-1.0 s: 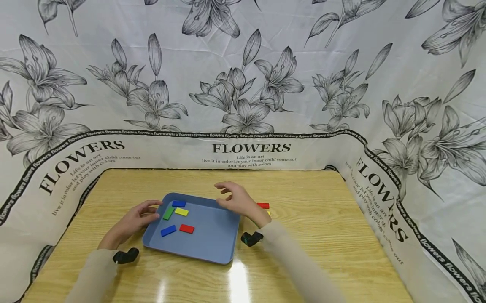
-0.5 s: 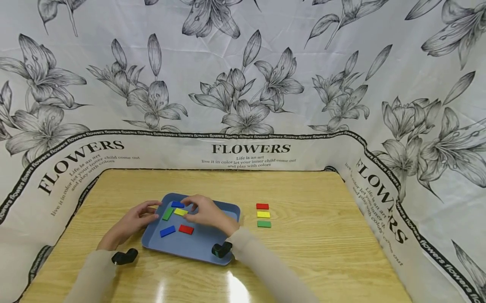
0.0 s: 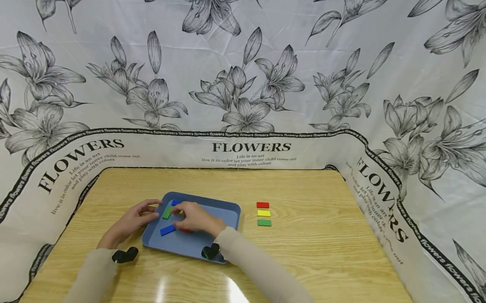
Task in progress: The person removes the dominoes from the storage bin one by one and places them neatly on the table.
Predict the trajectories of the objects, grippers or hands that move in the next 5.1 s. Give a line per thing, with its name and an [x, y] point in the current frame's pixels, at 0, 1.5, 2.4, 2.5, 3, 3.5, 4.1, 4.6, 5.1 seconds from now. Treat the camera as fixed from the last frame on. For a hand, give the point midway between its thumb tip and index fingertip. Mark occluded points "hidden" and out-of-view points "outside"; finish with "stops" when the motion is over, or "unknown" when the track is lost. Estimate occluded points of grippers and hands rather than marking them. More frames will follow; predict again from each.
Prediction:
blue domino: [168, 230] [168, 230] [166, 227] [166, 226] [172, 219] [182, 211] [194, 207] [206, 203] [220, 203]
right hand: [180, 218] [180, 227] [179, 225] [179, 223] [184, 218] [194, 210] [206, 206] [218, 203] [232, 203]

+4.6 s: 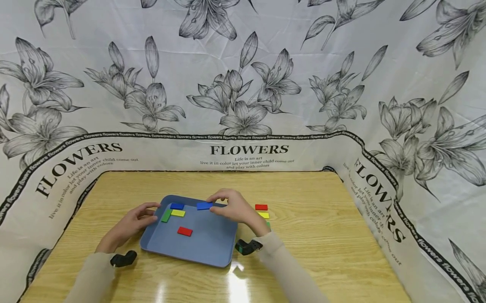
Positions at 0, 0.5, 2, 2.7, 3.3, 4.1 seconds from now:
blue domino: [204, 205] [219, 205] [252, 220] [258, 228] [264, 232] [264, 236]
right hand: [216, 205] [230, 205] [262, 219] [269, 228] [274, 232] [275, 235]

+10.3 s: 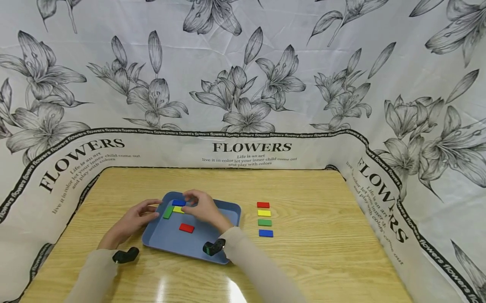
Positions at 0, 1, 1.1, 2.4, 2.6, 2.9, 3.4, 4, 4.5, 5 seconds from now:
red domino: [187, 228] [187, 228] [187, 228] [183, 227] [183, 227] [183, 227] [182, 228] [183, 225] [188, 215] [205, 206]
right hand: [191, 201] [191, 207] [191, 207] [192, 227] [192, 226] [194, 225] [194, 226] [195, 224] [200, 214] [217, 206]

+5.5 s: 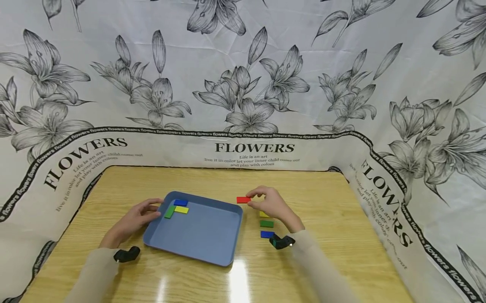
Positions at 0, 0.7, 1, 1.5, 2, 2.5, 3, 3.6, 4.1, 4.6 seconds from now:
red domino: [244, 199] [278, 201] [282, 203] [283, 206] stops
right hand: [254, 199] [288, 201] [292, 203] [293, 206] [293, 206] [293, 207] [293, 206] [294, 206] [293, 205] [287, 194]

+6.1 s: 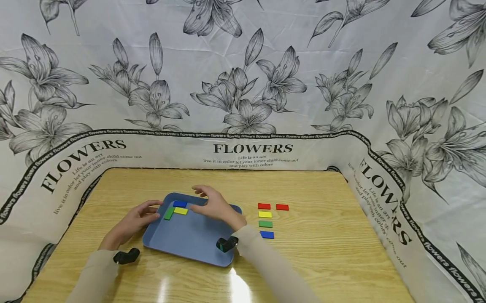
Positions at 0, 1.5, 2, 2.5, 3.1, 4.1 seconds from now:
yellow domino: [181, 210] [180, 212] [179, 215] [180, 215] [181, 212] [207, 199]
right hand: [200, 196] [192, 211] [192, 213] [191, 214] [193, 210] [218, 197]

